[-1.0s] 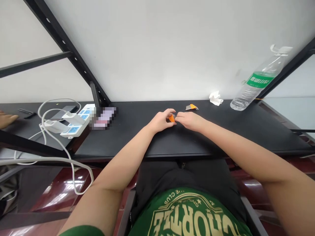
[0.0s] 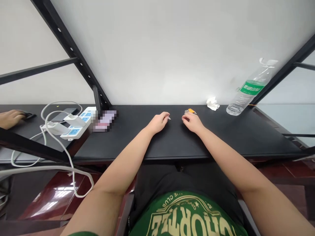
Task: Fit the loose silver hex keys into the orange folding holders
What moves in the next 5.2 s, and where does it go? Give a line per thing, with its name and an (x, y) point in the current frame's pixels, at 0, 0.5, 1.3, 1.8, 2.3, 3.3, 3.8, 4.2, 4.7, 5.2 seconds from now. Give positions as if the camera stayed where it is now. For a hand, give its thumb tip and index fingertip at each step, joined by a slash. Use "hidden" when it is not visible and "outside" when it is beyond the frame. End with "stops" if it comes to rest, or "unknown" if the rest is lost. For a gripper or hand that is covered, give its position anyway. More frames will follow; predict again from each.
orange hex key holder: (166, 121) (164, 122) (154, 115) stops
orange hex key holder: (191, 111) (189, 111) (177, 119) (174, 124) (168, 129) (172, 126) (172, 128) (174, 122) (176, 123) (176, 124)
left hand: (167, 118)/(170, 116) (163, 116)/(165, 117) (167, 120)/(168, 116) (173, 123)/(173, 122) (171, 122)/(172, 118) (169, 123)/(169, 125) (170, 122)/(173, 122) (178, 126)/(174, 119) (179, 128)/(176, 125) (178, 128)/(175, 125)
right hand: (183, 119)/(181, 120) (188, 116)/(186, 116) (179, 121)/(177, 121) (175, 123)/(175, 122) (171, 131)/(171, 133) (174, 127)/(172, 123) (169, 126)/(173, 125) (175, 120)/(175, 122) (176, 117)/(179, 122) (175, 117)/(179, 123)

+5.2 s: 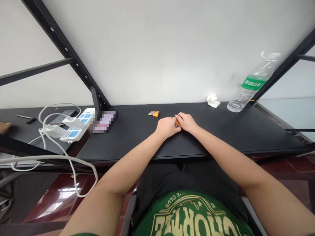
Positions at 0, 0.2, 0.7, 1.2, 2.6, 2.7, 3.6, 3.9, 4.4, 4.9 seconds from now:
bunch of silver hex keys: hidden hidden (180, 122) (187, 120) (188, 121) (188, 121) (190, 121) (189, 121) (188, 118) (183, 122)
right hand: (176, 116)/(180, 121) (176, 115)/(179, 121) (184, 114)/(186, 120) (192, 114)/(194, 117) (195, 126)/(191, 124) (194, 125)/(191, 125) (198, 122)/(199, 122) (196, 121)/(195, 121) (195, 118)/(192, 118) (188, 121)/(186, 122)

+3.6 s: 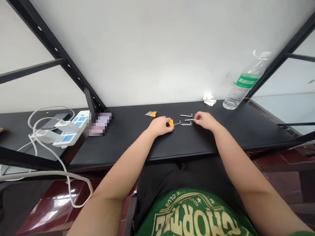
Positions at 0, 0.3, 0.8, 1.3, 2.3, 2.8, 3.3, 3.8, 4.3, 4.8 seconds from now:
bunch of silver hex keys: (188, 120) (187, 120) (186, 117) (181, 121) (185, 123) (183, 123) (183, 120) (188, 114) stops
small silver hex key: hidden hidden hidden hidden hidden hidden hidden (180, 122) (196, 119) (196, 122)
right hand: (196, 121)/(196, 120) (193, 120)/(193, 120) (192, 116)/(189, 117) (186, 120)/(184, 121) (191, 119)/(189, 122) (192, 126)/(187, 119) (189, 119)/(186, 120) (182, 121)/(182, 123) (198, 117)/(199, 119) (201, 123)/(199, 122)

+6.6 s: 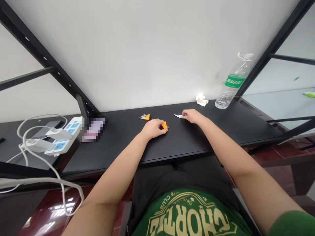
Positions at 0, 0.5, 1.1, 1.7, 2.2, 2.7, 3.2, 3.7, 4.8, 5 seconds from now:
thin silver hex keys: hidden (171, 127) (178, 123) (186, 121) (186, 119) (185, 115) hidden hidden hidden hidden
left hand: (167, 130)/(162, 129) (169, 130)/(165, 129) (168, 130)/(163, 128) (168, 129)/(161, 129) (168, 128)/(161, 129) (167, 129)/(161, 128) (166, 129)/(163, 127) (166, 129)/(163, 127) (164, 128)/(165, 118) (166, 126)/(165, 118)
right hand: (184, 117)/(183, 117) (172, 127)/(173, 128) (181, 120)/(183, 124) (190, 118)/(192, 122) (190, 120)/(187, 119) (187, 118)/(186, 117) (183, 115)/(180, 115) (185, 116)/(181, 118) (181, 123)/(177, 121) (174, 118)/(175, 116)

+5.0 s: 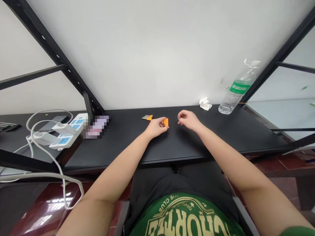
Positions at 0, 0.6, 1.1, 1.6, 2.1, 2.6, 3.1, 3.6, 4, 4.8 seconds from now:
silver hex key: (179, 121) (172, 122) (172, 122) (172, 122) (172, 122) (172, 124) (172, 126) stops
silver hex key: hidden hidden hidden hidden hidden hidden hidden (184, 120) (182, 119) (174, 122)
left hand: (168, 128)/(168, 120) (168, 121)/(165, 125) (167, 120)/(163, 121) (168, 121)/(163, 123) (168, 121)/(164, 122) (173, 125)/(170, 123) (171, 130)/(173, 121) stops
right hand: (177, 120)/(178, 119) (176, 119)/(176, 118) (175, 123)/(175, 122) (176, 120)/(176, 120) (176, 121)/(176, 120) (170, 126)/(170, 126) (169, 127)/(170, 126) (188, 122)/(187, 124) (181, 122)/(179, 118) (175, 117)/(175, 117)

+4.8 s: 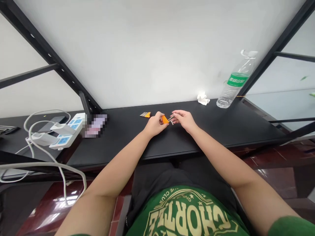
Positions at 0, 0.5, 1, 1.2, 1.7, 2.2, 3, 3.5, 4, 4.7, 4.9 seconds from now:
silver hex key: hidden hidden hidden hidden hidden hidden hidden (182, 114) (184, 114) (168, 114) (167, 114)
right hand: (172, 113)/(172, 113) (173, 112)/(172, 112) (167, 120)/(163, 118) (169, 120)/(166, 119) (167, 118)/(169, 118) (170, 121)/(171, 124) (182, 117)/(180, 117) (186, 120)/(182, 120) (191, 123)/(188, 122) (168, 111)/(171, 112) (169, 110)/(172, 112)

